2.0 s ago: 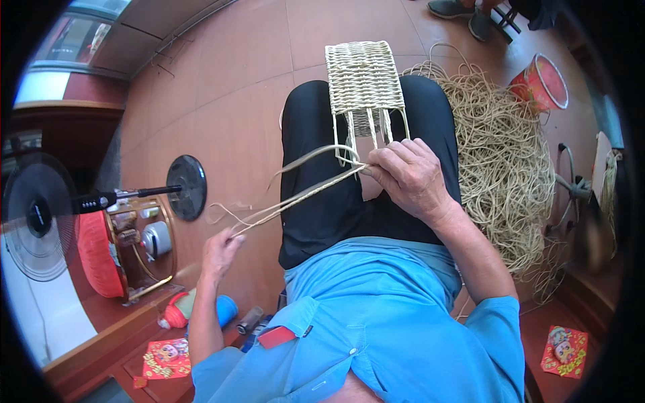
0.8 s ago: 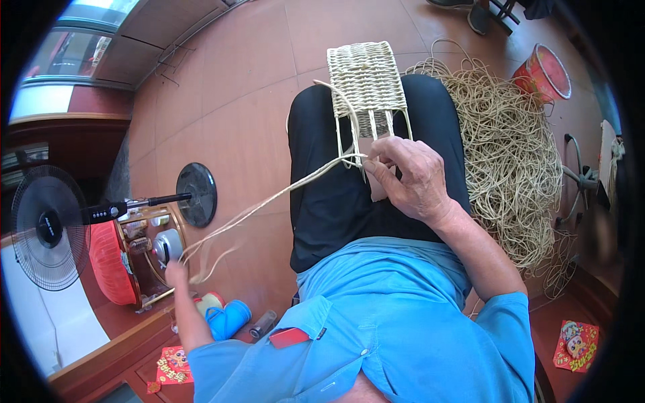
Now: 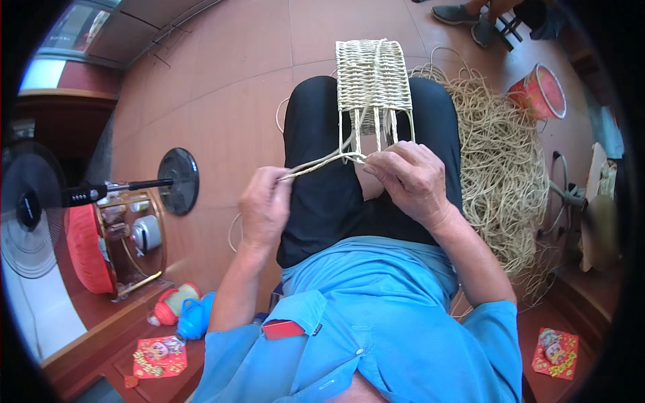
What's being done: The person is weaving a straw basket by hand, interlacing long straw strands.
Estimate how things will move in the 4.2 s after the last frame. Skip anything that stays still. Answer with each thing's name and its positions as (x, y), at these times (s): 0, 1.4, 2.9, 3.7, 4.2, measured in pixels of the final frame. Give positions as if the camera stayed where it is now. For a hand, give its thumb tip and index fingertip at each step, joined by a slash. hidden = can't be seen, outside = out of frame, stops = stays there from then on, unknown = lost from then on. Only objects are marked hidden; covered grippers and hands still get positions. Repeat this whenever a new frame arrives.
long straw strand: (314, 166) (308, 144) (316, 153) (271, 180) (340, 158)
left hand: (285, 178)/(283, 173) (372, 183)/(372, 156) (271, 181)/(270, 159) (187, 224)/(185, 227) (326, 207)/(322, 183)
right hand: (371, 167)/(377, 162) (387, 171)/(377, 162) (366, 162)/(380, 164) (369, 161)/(375, 159) (371, 166)/(375, 162)

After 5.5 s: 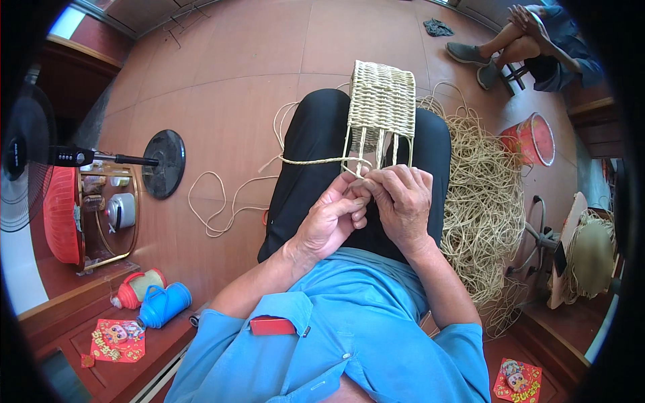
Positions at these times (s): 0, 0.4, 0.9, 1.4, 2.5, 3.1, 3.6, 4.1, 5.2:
long straw strand: (312, 161) (315, 127) (297, 204) (307, 190) (320, 157) (248, 184) (308, 151) (308, 149) (308, 174)
left hand: (359, 200)/(364, 173) (362, 197)/(356, 213) (256, 234)/(248, 239) (193, 181)/(194, 171) (301, 195)/(300, 173) (135, 224)/(135, 225) (329, 210)/(334, 185) (373, 196)/(375, 205) (178, 194)/(176, 184)

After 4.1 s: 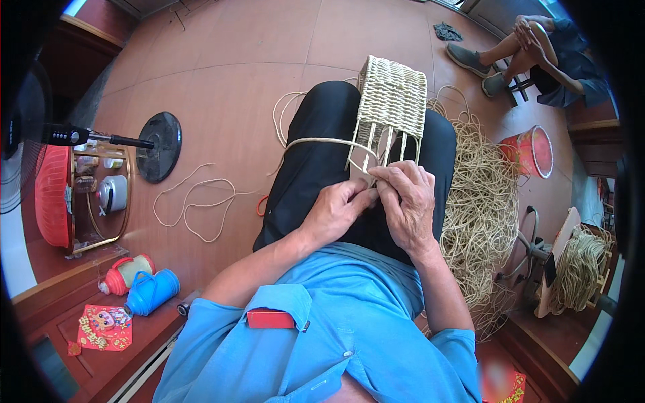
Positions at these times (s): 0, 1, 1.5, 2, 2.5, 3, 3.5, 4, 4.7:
long straw strand: (312, 140) (312, 166) (298, 183) (239, 215) (281, 196) (332, 121) (323, 128) (321, 138) (232, 178)
left hand: (376, 193)/(375, 202) (173, 179)/(171, 167) (327, 202)/(324, 192) (124, 223)/(125, 222) (337, 205)/(334, 192) (166, 185)/(165, 180) (365, 188)/(374, 174) (335, 199)/(324, 225) (130, 195)/(130, 194)
right hand: (380, 183)/(375, 173) (365, 175)/(376, 181) (362, 173)/(373, 176) (363, 175)/(369, 173) (360, 176)/(368, 173) (363, 175)/(371, 177) (373, 177)/(373, 171) (358, 186)/(369, 176) (357, 174)/(370, 180)

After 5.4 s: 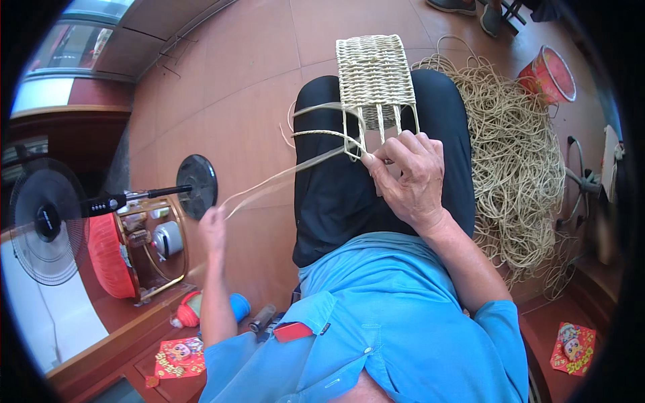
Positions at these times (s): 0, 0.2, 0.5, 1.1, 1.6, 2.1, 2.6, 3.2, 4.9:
long straw strand: (282, 177) (275, 181) (321, 145) (283, 178) (317, 126) (317, 130) (333, 121) (318, 145) (319, 180)
left hand: (220, 210)/(221, 219) (185, 247)/(182, 249) (305, 181)/(299, 161) (212, 225)/(209, 228) (342, 192)/(346, 171) (366, 168)/(365, 183) (357, 155)/(343, 157) (286, 147)/(277, 165) (267, 202)/(265, 180)
right hand: (370, 158)/(384, 163) (367, 158)/(376, 158) (369, 162)/(369, 155) (368, 164)/(373, 157) (373, 163)/(377, 159) (378, 163)/(376, 157) (372, 164)/(377, 158) (364, 150)/(372, 150) (369, 154)/(381, 159)

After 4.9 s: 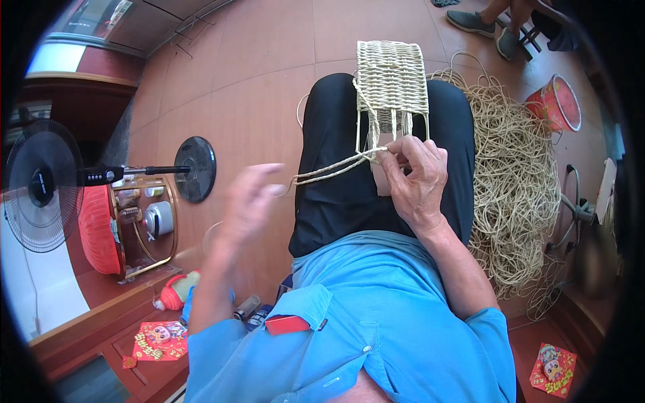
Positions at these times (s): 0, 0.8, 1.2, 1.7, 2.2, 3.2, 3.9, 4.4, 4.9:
long straw strand: (328, 172) (303, 177) (320, 162) (336, 142) (340, 145) (440, 151) (463, 151) (465, 139) (455, 125)
left hand: (270, 190)/(270, 168) (165, 197)/(164, 188) (369, 181)/(376, 167) (372, 189)/(380, 173) (374, 189)/(380, 173) (392, 186)/(405, 178) (400, 184)/(409, 173) stops
right hand: (380, 153)/(391, 159) (379, 166)/(389, 172) (392, 163)/(400, 166) (395, 152)/(395, 135) (402, 169)/(386, 115) (478, 163)/(483, 154) (484, 160)/(490, 143) (420, 182)/(427, 162) (419, 178)/(426, 164)

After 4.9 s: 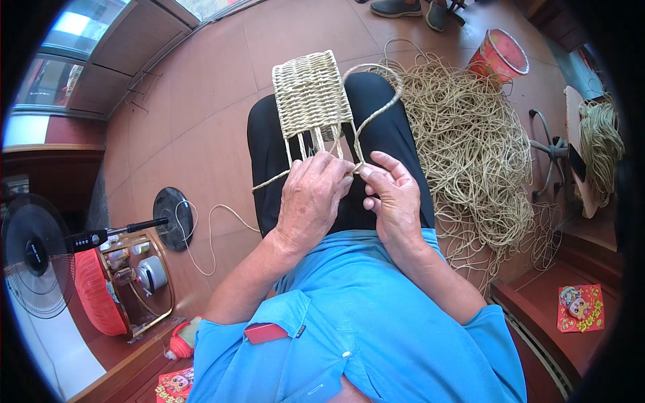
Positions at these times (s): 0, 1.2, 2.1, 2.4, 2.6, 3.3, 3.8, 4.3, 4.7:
long straw strand: (385, 108) (432, 180) (471, 185) (401, 175) (366, 170) (425, 151) (396, 147) (390, 143) (385, 131)
left hand: (346, 180)/(348, 170) (362, 175)/(364, 170) (356, 170)/(353, 166) (355, 173)/(352, 168) (356, 171)/(353, 165) (356, 171)/(351, 162) (350, 173)/(348, 165) (343, 167)/(343, 164) (360, 176)/(363, 166)
right hand: (365, 169)/(371, 155) (535, 221)/(540, 218) (571, 230)/(569, 235) (457, 164)/(455, 145) (377, 170)/(374, 152) (536, 209)/(536, 210) (378, 190)/(365, 180) (358, 168)/(354, 171) (409, 163)/(404, 173)

